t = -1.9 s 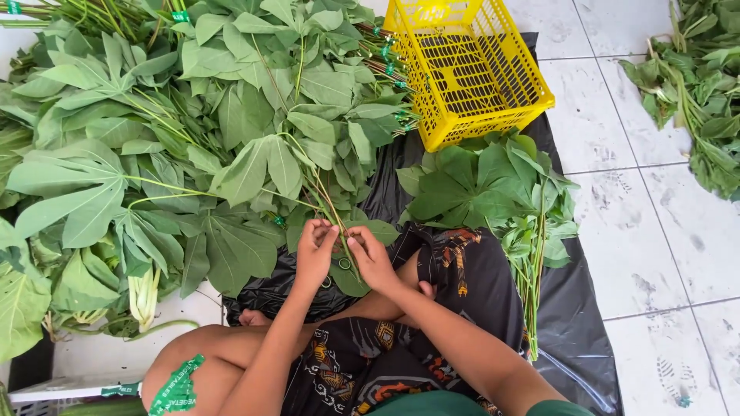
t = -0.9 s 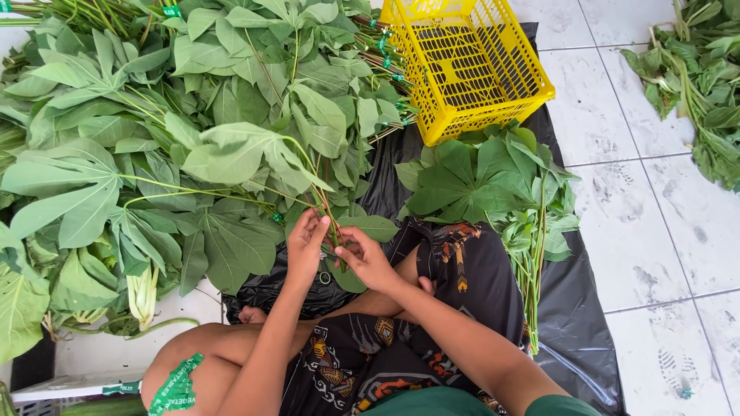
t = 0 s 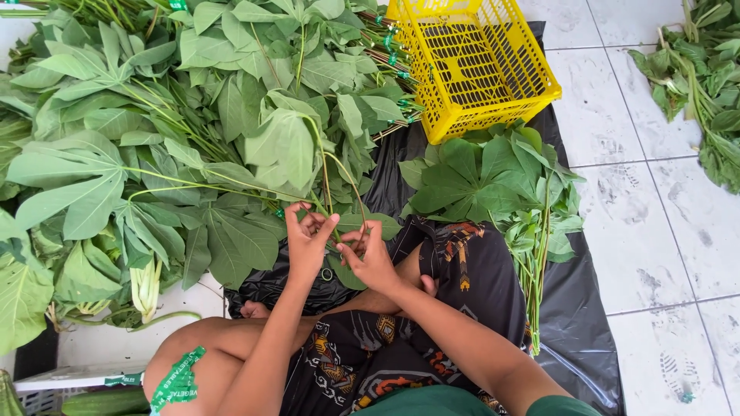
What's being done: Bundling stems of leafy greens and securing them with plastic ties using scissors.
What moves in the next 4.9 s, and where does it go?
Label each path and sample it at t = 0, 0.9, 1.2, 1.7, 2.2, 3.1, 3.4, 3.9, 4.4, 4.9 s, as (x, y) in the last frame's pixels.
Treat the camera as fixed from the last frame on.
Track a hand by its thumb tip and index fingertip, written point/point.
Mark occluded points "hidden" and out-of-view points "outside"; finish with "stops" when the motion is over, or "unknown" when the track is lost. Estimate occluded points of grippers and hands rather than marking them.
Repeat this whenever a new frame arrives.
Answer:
loose bunch of cassava leaves: (303, 156) (312, 159) (302, 158) (417, 95) (502, 182) (506, 195) (509, 188) stops
left hand: (334, 215)/(311, 205) (334, 219)/(311, 210) (339, 226)/(315, 215) (349, 229)/(334, 202) (460, 248)/(463, 230) (539, 241)/(529, 238) (524, 234)/(520, 233) (492, 293)/(498, 257) (318, 237)/(311, 222) (308, 235)/(297, 233)
right hand: (343, 245)/(358, 234) (338, 245)/(345, 233) (342, 242)/(333, 241) (470, 203)/(460, 196) (529, 266)/(528, 262) (560, 263)/(573, 252) (536, 243)/(525, 229) (497, 273)/(513, 247) (421, 269)/(434, 247) (312, 235)/(312, 226)

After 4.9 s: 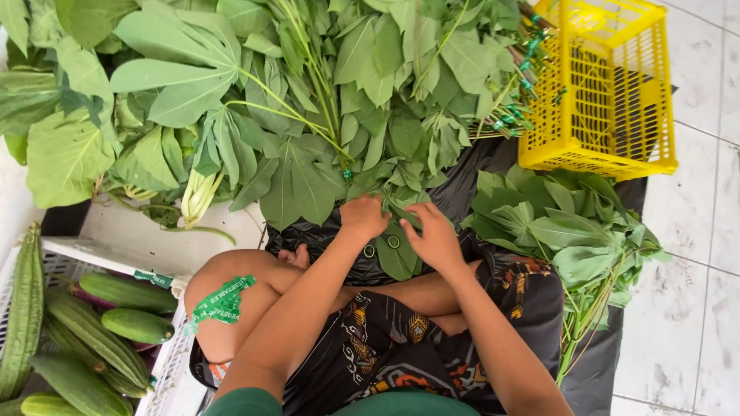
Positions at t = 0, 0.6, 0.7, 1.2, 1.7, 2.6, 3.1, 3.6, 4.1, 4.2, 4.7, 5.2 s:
long-stemmed bunch of cassava leaves: (272, 75) (272, 75) (272, 75) (272, 75) (272, 75) (280, 48) (332, 55) outside (337, 45) (333, 46) (324, 52) (334, 36)
black and green scissors: (380, 239) (378, 231) (379, 231) (371, 258) (366, 265) (366, 265) (366, 265) (366, 265) (366, 265) (366, 265) (354, 267) (384, 235)
green printed tape tie: (347, 174) (347, 174) (347, 174) (347, 174) hidden hidden hidden hidden (395, 195) (393, 196) (379, 193) (370, 194)
left hand: (387, 214)/(372, 205) (372, 197)/(355, 192) (368, 195)/(352, 189) (346, 167)/(328, 161) (323, 147)/(297, 121) (329, 117)/(308, 124) (311, 125)/(358, 116) (358, 142)/(388, 150) (381, 155)/(390, 157) (372, 155)/(389, 158) (356, 150)/(377, 155) (378, 159)/(371, 152)
right hand: (405, 223)/(406, 212) (394, 227)/(391, 209) (398, 225)/(394, 208) (385, 237)/(374, 227) (368, 217)/(361, 210) (340, 198)/(329, 190) (375, 208)/(368, 204) (442, 157)/(436, 142) (392, 208)/(405, 182) (398, 235)/(406, 211) (367, 276)/(377, 256) (416, 235)/(404, 242)

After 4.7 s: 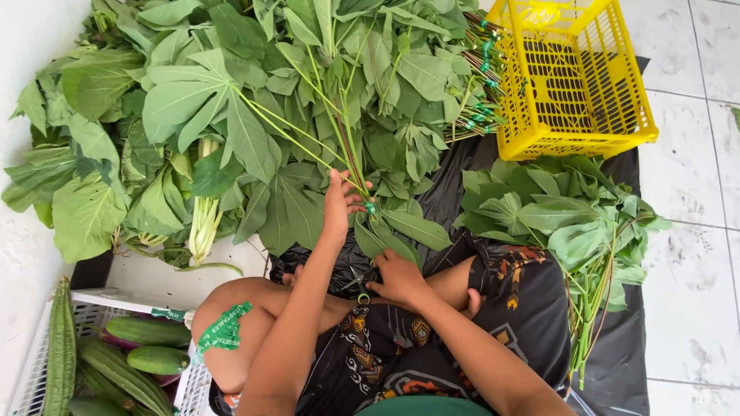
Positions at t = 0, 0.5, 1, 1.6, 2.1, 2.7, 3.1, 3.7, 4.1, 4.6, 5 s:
long-stemmed bunch of cassava leaves: (295, 95) (310, 80) (329, 86) (321, 87) (321, 90) (326, 102) (334, 116) (328, 103) (317, 96) (309, 97) (305, 95)
black and green scissors: (362, 281) (384, 245) (419, 219) (399, 213) (396, 210) (403, 204) (406, 208) (397, 217) (385, 237) (390, 238) (387, 233)
green printed tape tie: (370, 207) (368, 209) (388, 208) (376, 216) (376, 212) (390, 220) (400, 230) (385, 219) (374, 217) stops
left hand: (332, 170)/(356, 172) (352, 174)/(349, 170) (391, 199)/(362, 170) (382, 193)/(378, 198) (361, 177)/(381, 199) (397, 204)/(394, 200) (402, 224)/(398, 210) (389, 199)/(384, 195) (379, 193)/(373, 191) (373, 191)/(371, 189) (371, 192)/(369, 185)
right hand: (370, 284)/(377, 265) (406, 237)/(400, 247) (434, 216)/(421, 240) (407, 232)/(409, 247) (406, 228)/(398, 226) (416, 216)/(400, 218) (407, 214)/(403, 223) (404, 228)/(395, 224) (394, 252)/(387, 243) (387, 256)/(393, 248) (387, 247)/(388, 230)

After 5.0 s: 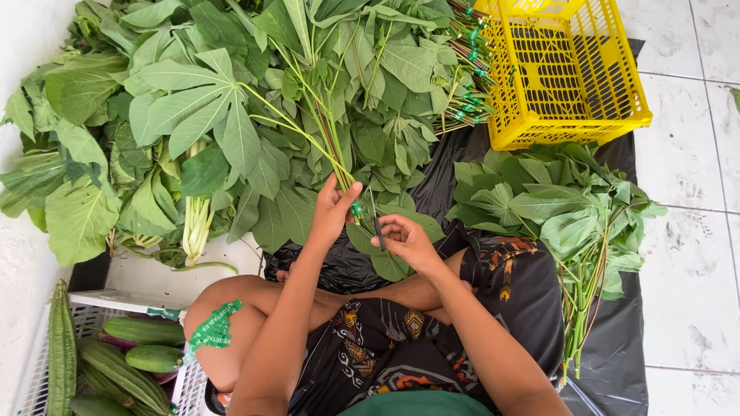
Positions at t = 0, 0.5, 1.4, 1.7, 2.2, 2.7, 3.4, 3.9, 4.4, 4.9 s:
long-stemmed bunch of cassava leaves: (283, 87) (281, 87) (277, 99) (269, 99) (268, 97) (266, 95) (268, 96) (270, 99) stops
black and green scissors: (377, 225) (387, 224) (373, 244) (367, 245) (363, 243) (357, 245) (368, 226) (364, 239) stops
green printed tape tie: (356, 209) (357, 212) (355, 205) (346, 207) (344, 208) (340, 206) (353, 196) (342, 207) (347, 203) (350, 206)
left hand: (357, 185)/(355, 178) (358, 199)/(356, 181) (345, 180)/(352, 172) (345, 179)/(349, 182) (350, 178)/(342, 187) (323, 173)/(342, 187) (330, 188)/(363, 196) (337, 176)/(342, 193) (310, 177)/(345, 181) (317, 183)/(349, 185)
right hand: (374, 241)/(376, 223) (379, 235)/(381, 221) (380, 256)/(377, 252) (370, 258)/(371, 255) (369, 250)/(369, 256) (356, 257)/(356, 254) (372, 232)/(366, 234) (372, 242)/(360, 247) (369, 243)/(360, 244) (361, 250)/(361, 243)

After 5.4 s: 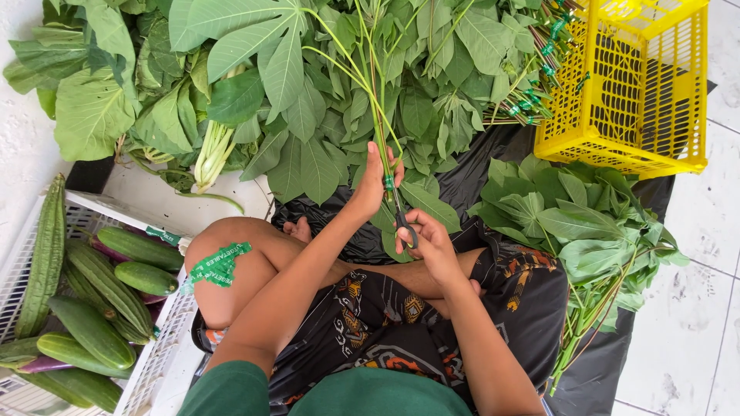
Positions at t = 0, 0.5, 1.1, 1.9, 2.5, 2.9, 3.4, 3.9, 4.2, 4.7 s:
long-stemmed bunch of cassava leaves: (341, 44) (338, 44) (338, 46) (335, 48) (338, 50) (342, 53) (335, 55) (331, 58) (342, 59) (350, 52)
black and green scissors: (401, 218) (404, 222) (398, 224) (391, 225) (392, 221) (388, 221) (389, 216) (398, 210) (404, 215) (364, 245)
green printed tape tie: (388, 181) (384, 178) (384, 179) (382, 179) (384, 181) (384, 179) (381, 178) (375, 174) (392, 182) (410, 179)
left hand: (363, 146)/(393, 159) (360, 139)/(391, 153) (360, 141)/(387, 154) (360, 142)/(385, 155) (367, 147)/(389, 159) (364, 146)/(388, 159) (358, 147)/(385, 158) (352, 139)/(380, 152) (391, 158)/(395, 159) (402, 183)/(410, 158)
right hand: (402, 228)/(400, 224) (408, 233)/(398, 232) (399, 233)/(392, 231) (384, 238)/(388, 227) (394, 231)/(388, 229) (381, 231)/(383, 223) (381, 222)/(383, 214) (388, 222)/(392, 211) (395, 218)/(407, 217) (387, 233)/(385, 230)

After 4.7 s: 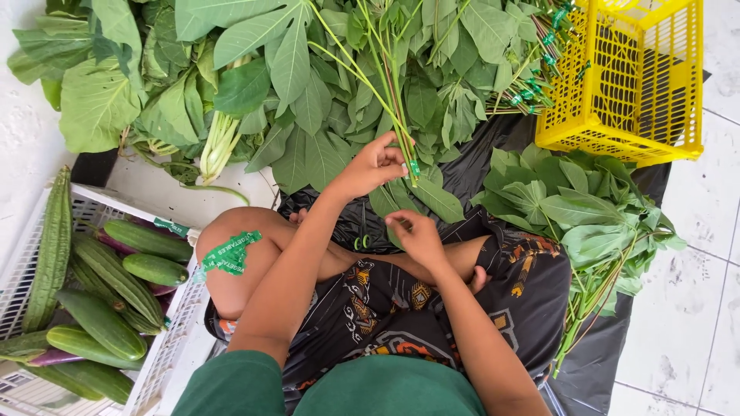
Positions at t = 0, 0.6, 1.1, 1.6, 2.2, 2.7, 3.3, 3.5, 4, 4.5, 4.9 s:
long-stemmed bunch of cassava leaves: (353, 40) (350, 41) (353, 42) (352, 45) (349, 45) (356, 45) (337, 63) stops
green printed tape tie: (413, 168) (418, 170) (428, 168) (425, 170) (431, 174) (434, 197) (400, 226) (353, 225) (169, 252) (175, 254) (214, 247)
left hand: (404, 171)/(412, 146) (407, 175)/(410, 152) (419, 172)/(422, 165) (416, 170)/(413, 164) (403, 164)/(422, 151) (417, 159)/(412, 171) (390, 215)/(396, 210) (346, 221)/(352, 219) (192, 247)/(190, 241) (195, 256)/(169, 247) (326, 221)/(313, 209)
right hand: (389, 222)/(387, 219) (415, 186)/(408, 198) (432, 182)/(408, 193) (430, 176)/(429, 177) (437, 178)/(440, 178) (438, 200)/(440, 201) (402, 224)/(408, 221) (367, 219)/(371, 215) (210, 234)/(216, 234) (219, 240)/(260, 242) (355, 182)/(369, 196)

